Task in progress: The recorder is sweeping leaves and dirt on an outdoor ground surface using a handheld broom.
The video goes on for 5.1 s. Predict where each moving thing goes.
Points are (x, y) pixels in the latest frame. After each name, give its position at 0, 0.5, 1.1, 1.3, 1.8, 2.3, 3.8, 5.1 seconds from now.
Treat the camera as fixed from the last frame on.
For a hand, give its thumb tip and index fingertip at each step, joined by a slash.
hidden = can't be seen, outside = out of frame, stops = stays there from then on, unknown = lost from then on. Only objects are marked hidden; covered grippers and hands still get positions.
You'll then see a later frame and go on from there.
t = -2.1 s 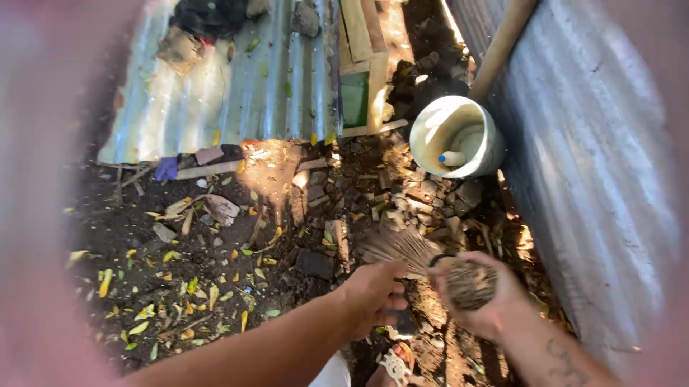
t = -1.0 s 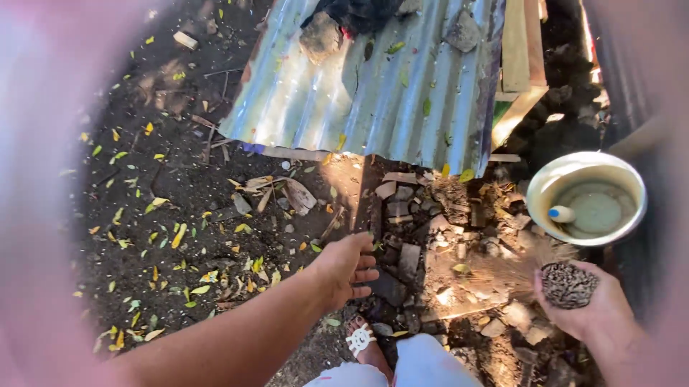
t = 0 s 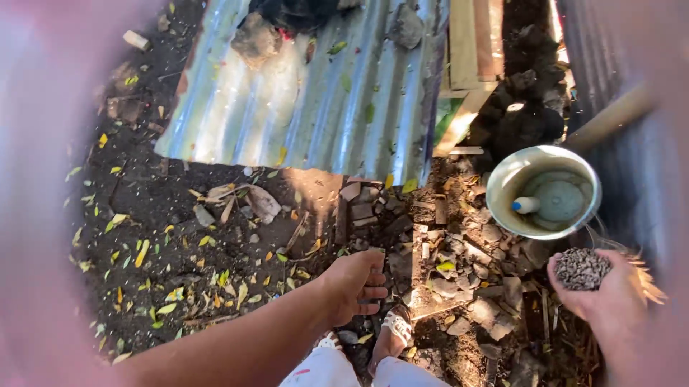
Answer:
handheld stick broom: (598, 269) (406, 226) (493, 263) (392, 253) (465, 251) (148, 348) (153, 275) (246, 216)
left hand: (381, 257)/(383, 268) (380, 215)/(385, 228) (407, 231)/(410, 243) (387, 225)/(391, 234) (261, 296)/(275, 300) outside (151, 286)/(165, 293) (202, 257)/(223, 260)
right hand: (590, 251)/(583, 251) (438, 214)/(423, 229) (503, 251)/(486, 251) (417, 237)/(401, 245) (468, 232)/(455, 233) (166, 327)/(165, 349) (158, 286)/(157, 296) (249, 222)/(255, 224)

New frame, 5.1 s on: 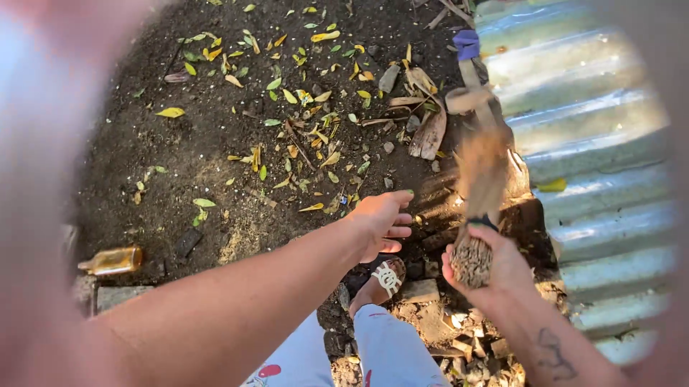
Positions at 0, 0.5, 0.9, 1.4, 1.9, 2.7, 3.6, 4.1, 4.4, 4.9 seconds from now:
handheld stick broom: (478, 217) (468, 145) (455, 196) (431, 142) (441, 161) (443, 189) (459, 241) (454, 261) (420, 144) (353, 157)
left hand: (408, 194)/(406, 206) (368, 216)/(370, 225) (374, 188)/(376, 197) (370, 206)/(374, 215) (375, 226)/(378, 231) (363, 242)/(368, 247) (339, 216)/(345, 223) (349, 218)/(352, 221) (334, 231)/(341, 233) (302, 206)/(312, 210)
right hand: (474, 228)/(469, 230) (471, 132)/(464, 134) (448, 188)/(443, 191) (434, 172)/(428, 174) (461, 195)/(449, 198) (474, 230)/(465, 240) (468, 244)/(461, 261) (473, 246)/(466, 264) (439, 191)/(429, 204) (358, 152)/(358, 160)

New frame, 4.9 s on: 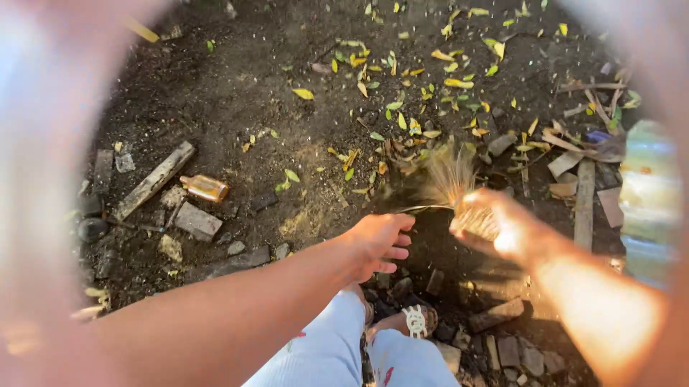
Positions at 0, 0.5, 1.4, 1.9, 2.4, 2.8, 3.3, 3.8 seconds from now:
handheld stick broom: (463, 199) (328, 209) (240, 231) (271, 148) (373, 152) (544, 40) (444, 70) (255, 20)
left hand: (413, 219)/(412, 225) (320, 205)/(329, 224) (253, 206)/(273, 216) (211, 168)/(220, 177) (353, 144)/(357, 155) (405, 111)/(400, 124) (389, 83)/(389, 96) (261, 58)/(285, 73)
right hand: (471, 196)/(466, 202) (341, 192)/(328, 203) (242, 232)/(234, 254) (287, 125)/(278, 130) (398, 128)/(388, 145) (498, 73)/(494, 80) (478, 47)/(464, 57) (266, 15)/(261, 30)

